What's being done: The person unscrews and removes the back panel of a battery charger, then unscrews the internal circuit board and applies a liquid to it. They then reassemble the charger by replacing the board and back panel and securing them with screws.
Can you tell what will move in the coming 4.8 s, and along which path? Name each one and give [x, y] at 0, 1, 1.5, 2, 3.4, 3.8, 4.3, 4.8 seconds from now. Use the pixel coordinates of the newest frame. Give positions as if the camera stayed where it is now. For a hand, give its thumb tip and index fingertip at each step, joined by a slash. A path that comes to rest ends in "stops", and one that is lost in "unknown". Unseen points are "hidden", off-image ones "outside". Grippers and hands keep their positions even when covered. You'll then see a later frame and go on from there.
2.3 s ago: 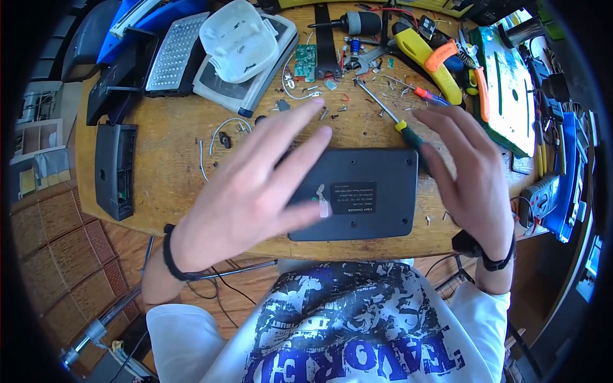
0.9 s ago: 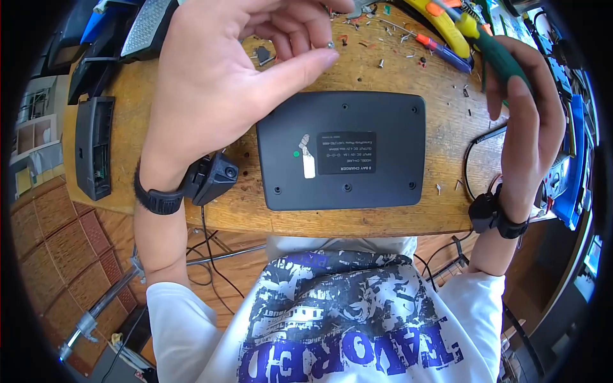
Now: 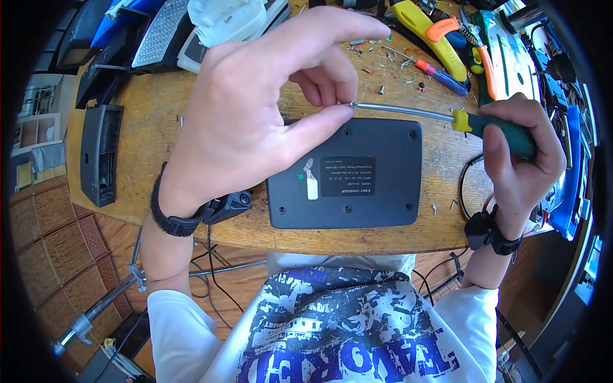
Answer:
green and yellow screwdriver: [462, 121] [415, 232] [398, 254] [354, 256] [348, 249] [357, 239] [351, 233] [346, 254]
small silver screw: [351, 104] [354, 192] [362, 201] [346, 207] hidden hidden hidden hidden
left hand: [338, 104]/[389, 33] [354, 206]/[371, 195] [359, 218]/[367, 194] [336, 185]/[364, 152] [351, 276]/[367, 219] [368, 261]/[385, 211] [366, 273]/[381, 221] [365, 285]/[378, 227]
right hand: [477, 126]/[489, 108] [452, 261]/[462, 210] [417, 272]/[435, 237] [370, 275]/[342, 252] [345, 291]/[378, 221] [375, 308]/[432, 218] [410, 307]/[454, 227] [378, 308]/[420, 232]

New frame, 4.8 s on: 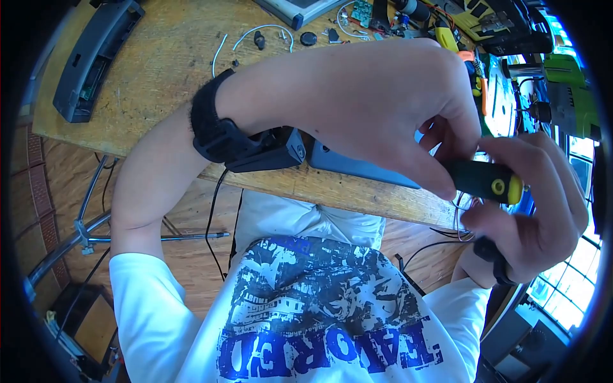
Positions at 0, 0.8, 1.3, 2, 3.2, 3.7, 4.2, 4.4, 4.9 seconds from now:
green and yellow screwdriver: [441, 173] [435, 171] [416, 165] [425, 175] [521, 89] [480, 88] [465, 93] [463, 94] [454, 99]
small silver screw: hidden hidden hidden hidden [402, 54] [398, 34] [401, 52] [400, 54] [386, 76]
left hand: [447, 204]/[443, 166] [451, 146]/[478, 97] [317, 144]/[389, 84] [321, 8]/outside [394, 52]/[400, 48] [399, 39]/[392, 23] [400, 52]/[399, 25] [398, 55]/[401, 27] [374, 71]/[399, 57]
right hand: [454, 225]/[496, 153] [447, 193]/[480, 156] [438, 190]/[453, 165] [439, 197]/[462, 190] [532, 113]/[544, 102] [492, 110]/[500, 95] [480, 112]/[485, 96] [476, 116]/[485, 97] [467, 120]/[484, 100]

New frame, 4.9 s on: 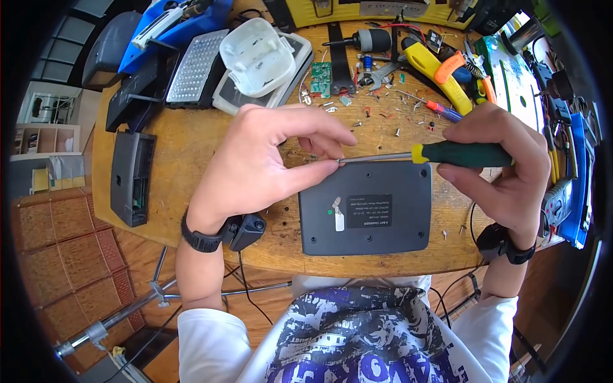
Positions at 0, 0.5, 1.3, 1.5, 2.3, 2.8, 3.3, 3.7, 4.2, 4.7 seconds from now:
green and yellow screwdriver: [419, 154] [436, 169] [480, 174] [502, 190] [461, 173] [468, 162] [469, 172] [451, 175] [435, 114] [415, 135]
small silver screw: [339, 161] [362, 161] [424, 168] [425, 168] [444, 185] [439, 188] [434, 192] [422, 197] [423, 172] hidden
left hand: [328, 160]/[345, 135] [352, 169]/[370, 152] [431, 176]/[441, 165] [428, 172]/[444, 156] [414, 185]/[441, 152] [467, 185]/[464, 151] [388, 239]/[420, 152] [372, 239]/[406, 153] [369, 238]/[403, 158] [368, 244]/[396, 161]
right hand: [443, 171]/[456, 139] [474, 194]/[490, 157] [512, 197]/[521, 169] [542, 241]/[536, 212] [479, 183]/[483, 148] [491, 196]/[513, 152] [483, 163]/[501, 141] [463, 177]/[480, 145] [466, 118]/[477, 100] [433, 172]/[441, 155]

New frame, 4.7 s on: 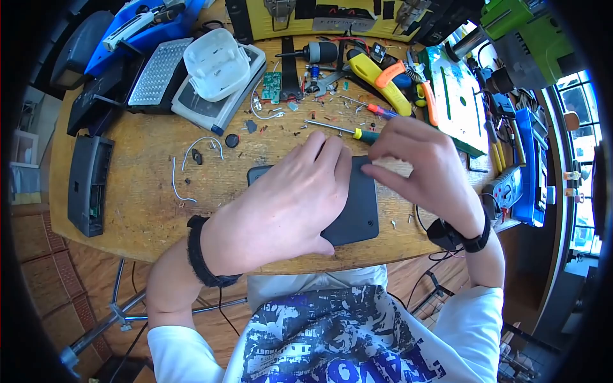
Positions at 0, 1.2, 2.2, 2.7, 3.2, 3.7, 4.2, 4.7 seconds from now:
small green circuit board: [271, 87] [271, 87] [271, 87] [271, 87] [271, 87] [258, 82] [258, 84] hidden
flat black strip: [289, 69] [289, 69] [289, 69] [289, 69] [289, 69] [278, 64] [281, 65] [272, 65]
left hand: [319, 238]/[339, 157] [317, 234]/[327, 171] [328, 204]/[321, 190] [326, 201]/[325, 171] [323, 199]/[326, 162] [321, 220]/[331, 151] [320, 229]/[338, 147] [322, 228]/[336, 148]
right hand: [375, 164]/[381, 148] [374, 172]/[374, 155] [375, 171]/[372, 156] [373, 110]/[370, 103] [337, 103]/[333, 90] [319, 111]/[286, 89] [314, 99]/[293, 87] [309, 83]/[289, 71]

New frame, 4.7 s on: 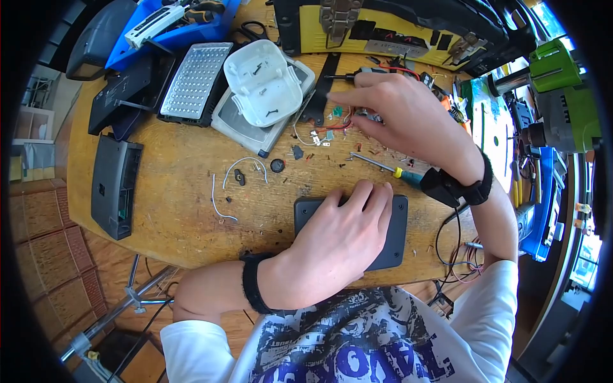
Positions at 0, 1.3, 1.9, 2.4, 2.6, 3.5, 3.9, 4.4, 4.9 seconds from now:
green and yellow screwdriver: [397, 172] [397, 172] [397, 172] [397, 172] [397, 172] [397, 174] [412, 157] [450, 204] [441, 176]
left hand: [354, 254]/[379, 189] [354, 262]/[380, 187] [348, 260]/[378, 190] [348, 264]/[380, 190] [349, 264]/[379, 188] [346, 256]/[375, 187] [347, 261]/[377, 187] stops
right hand: [360, 118]/[341, 102] [408, 142]/[400, 126] [329, 126]/[334, 121] [378, 145]/[381, 139] [409, 200]/[408, 192] [415, 198]/[419, 184] [433, 188]/[437, 169] [481, 220]/[489, 191] [469, 199]/[477, 180]

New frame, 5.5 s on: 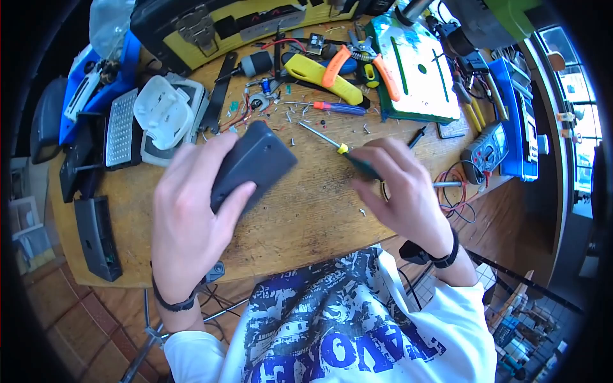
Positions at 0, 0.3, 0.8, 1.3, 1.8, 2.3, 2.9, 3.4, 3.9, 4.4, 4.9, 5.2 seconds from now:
dark grey battery charger: [244, 172] [229, 153] [246, 162] [273, 213] [267, 214] [261, 217] [261, 218] [263, 217] [262, 217] [261, 214] stops
left hand: [245, 188]/[238, 145] [249, 159]/[264, 134] [239, 190]/[246, 131] [272, 212]/[274, 162] [275, 211]/[271, 165] [272, 212]/[266, 169] [272, 211]/[265, 171] [273, 211]/[266, 170] [272, 211]/[265, 170] [274, 212]/[265, 168] [277, 215]/[266, 164] [271, 257]/[245, 166]
right hand: [359, 182]/[361, 156] [341, 205]/[340, 183] [389, 158]/[391, 144] [373, 134]/[376, 129] [312, 169]/[311, 162] [299, 174]/[301, 164] [299, 174]/[300, 165] [305, 174]/[304, 165] [306, 170]/[302, 163] [343, 126]/[343, 120] [338, 135]/[342, 127] [316, 193]/[314, 159]

